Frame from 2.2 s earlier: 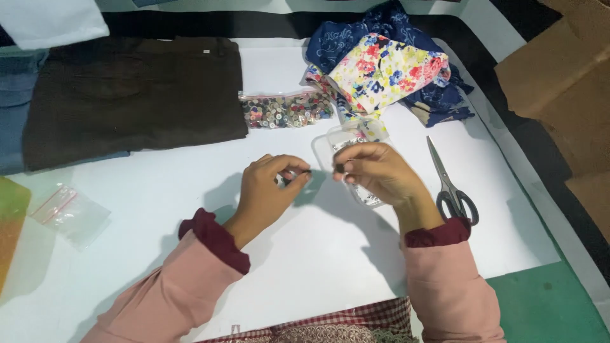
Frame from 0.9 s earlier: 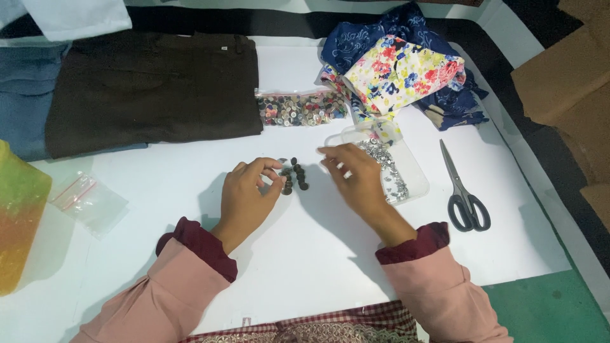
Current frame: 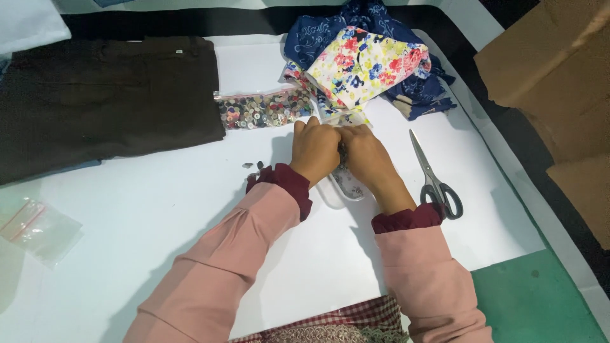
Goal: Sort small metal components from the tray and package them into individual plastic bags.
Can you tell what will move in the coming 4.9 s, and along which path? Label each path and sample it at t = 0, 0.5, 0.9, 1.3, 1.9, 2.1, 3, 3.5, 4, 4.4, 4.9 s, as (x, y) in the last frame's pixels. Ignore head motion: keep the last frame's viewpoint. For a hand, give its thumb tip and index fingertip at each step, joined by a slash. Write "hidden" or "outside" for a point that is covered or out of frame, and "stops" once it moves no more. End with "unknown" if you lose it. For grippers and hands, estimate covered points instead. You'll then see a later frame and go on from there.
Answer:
left hand: (332, 147)/(332, 152) (334, 140)/(335, 147) (332, 140)/(334, 146) (330, 139)/(333, 144) (331, 134)/(331, 136) (333, 136)/(333, 133) (269, 164)/(267, 158) (253, 196)/(253, 189) stops
right hand: (349, 144)/(335, 133) (360, 142)/(348, 132) (355, 142)/(344, 135) (355, 145)/(344, 137) (355, 150)/(347, 143) (353, 144)/(343, 137) (345, 149)/(336, 145) (349, 146)/(342, 142) (341, 151)/(339, 146) (353, 137)/(352, 131) (346, 122)/(338, 109)

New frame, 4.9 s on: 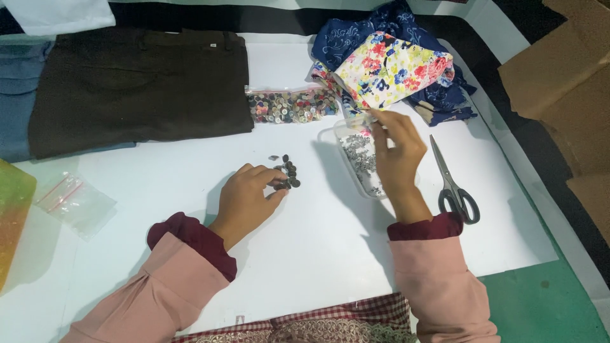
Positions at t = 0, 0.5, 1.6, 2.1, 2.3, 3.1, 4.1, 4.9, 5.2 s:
left hand: (281, 192)/(281, 178) (277, 188)/(280, 173) (360, 169)/(359, 157) (354, 150)/(357, 157) (358, 143)/(365, 146) (335, 141)/(343, 135) (354, 145)/(360, 134) (134, 169)/(135, 162) (57, 203)/(56, 192)
right hand: (378, 122)/(372, 109) (301, 177)/(294, 173) (373, 180)/(369, 155) (383, 152)/(375, 146) (387, 146)/(379, 137) (378, 174)/(374, 171) (373, 158)/(366, 152) (405, 115)/(405, 113) (315, 138)/(305, 137)

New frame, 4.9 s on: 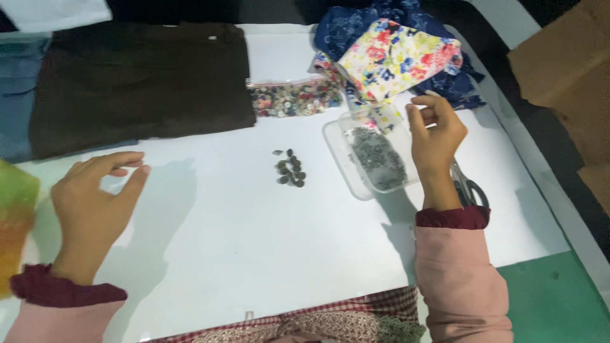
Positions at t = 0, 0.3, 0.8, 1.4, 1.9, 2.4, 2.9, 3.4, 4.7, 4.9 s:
small clear zip bag: (89, 204) (89, 204) (89, 204) (89, 199) (203, 161) (243, 158) (257, 158) (261, 162) (254, 159) (252, 162)
dark round metal button: (290, 152) (290, 152) (290, 152) (290, 152) (290, 152) hidden hidden hidden hidden (251, 147)
left hand: (139, 166)/(140, 159) (65, 202)/(62, 191) (69, 223)/(43, 185) (66, 213)/(48, 181) (194, 146)/(191, 141) (244, 147)/(232, 159) (248, 156)/(248, 171) (262, 170)/(258, 144) (266, 167)/(245, 131) (265, 167)/(244, 130)
right hand: (413, 105)/(413, 103) (323, 131)/(312, 130) (103, 229)/(96, 211) (125, 175)/(127, 175) (199, 170)/(194, 178) (250, 148)/(249, 141) (259, 163)/(257, 153) (252, 162)/(254, 154) (278, 135)/(270, 129) (258, 143)/(250, 138)

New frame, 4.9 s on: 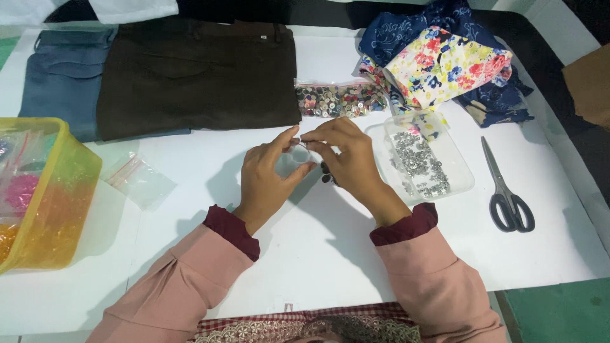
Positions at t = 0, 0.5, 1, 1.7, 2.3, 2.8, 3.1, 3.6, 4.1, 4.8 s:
right hand: (308, 141)/(302, 135) (313, 138)/(307, 130) (330, 169)/(326, 161) (303, 145)/(304, 140) (324, 140)/(321, 136) (336, 161)/(330, 158) (335, 139)/(327, 134) (308, 138)/(307, 132) (330, 156)/(323, 151) (315, 141)/(315, 130)

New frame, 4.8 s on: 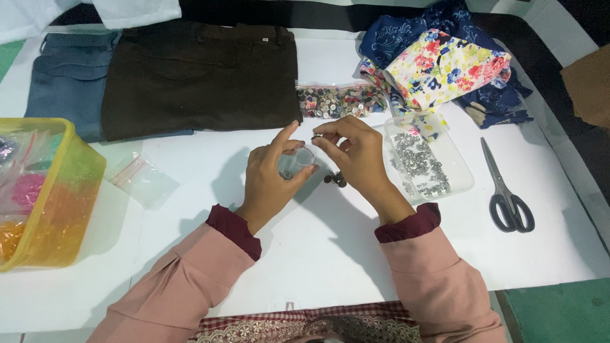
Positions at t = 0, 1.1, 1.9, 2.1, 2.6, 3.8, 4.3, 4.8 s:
small clear zip bag: (296, 162) (296, 162) (296, 163) (295, 163) (296, 163) (280, 154) (287, 163) (255, 137)
left hand: (315, 166)/(297, 124) (315, 167)/(296, 123) (315, 167)/(295, 123) (314, 167)/(296, 124) (317, 169)/(298, 123) (295, 157)/(266, 110) (305, 168)/(286, 121) (266, 138)/(231, 95)
right hand: (316, 140)/(316, 130) (330, 178)/(325, 171) (332, 171)/(327, 169) (335, 170)/(329, 167) (312, 150)/(318, 143) (331, 156)/(326, 146) (299, 149)/(295, 142) (281, 146)/(273, 141)

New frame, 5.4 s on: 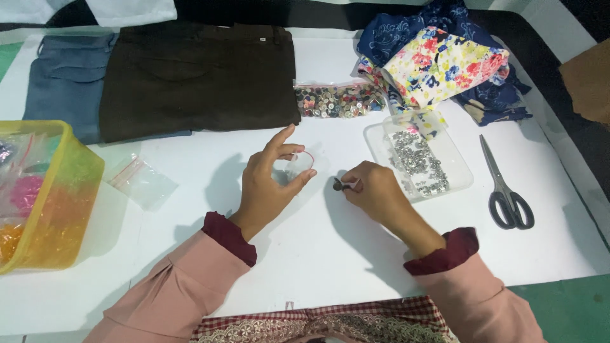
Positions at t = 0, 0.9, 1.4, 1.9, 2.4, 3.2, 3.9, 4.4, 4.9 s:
small clear zip bag: (298, 167) (301, 169) (301, 169) (287, 172) (246, 172) outside outside hidden hidden
left hand: (313, 173)/(292, 128) (317, 176)/(295, 129) (316, 175)/(294, 127) (308, 174)/(290, 128) (266, 186)/(253, 157) (43, 252)/(6, 247) outside (17, 139)/(45, 121) (354, 162)/(364, 155)
right hand: (351, 192)/(345, 182) (334, 180)/(328, 165) (334, 168)/(331, 159) (296, 175)/(301, 168) (252, 154)/(250, 151) outside (29, 146)/(14, 153) (99, 129)/(74, 135) (406, 149)/(402, 134)

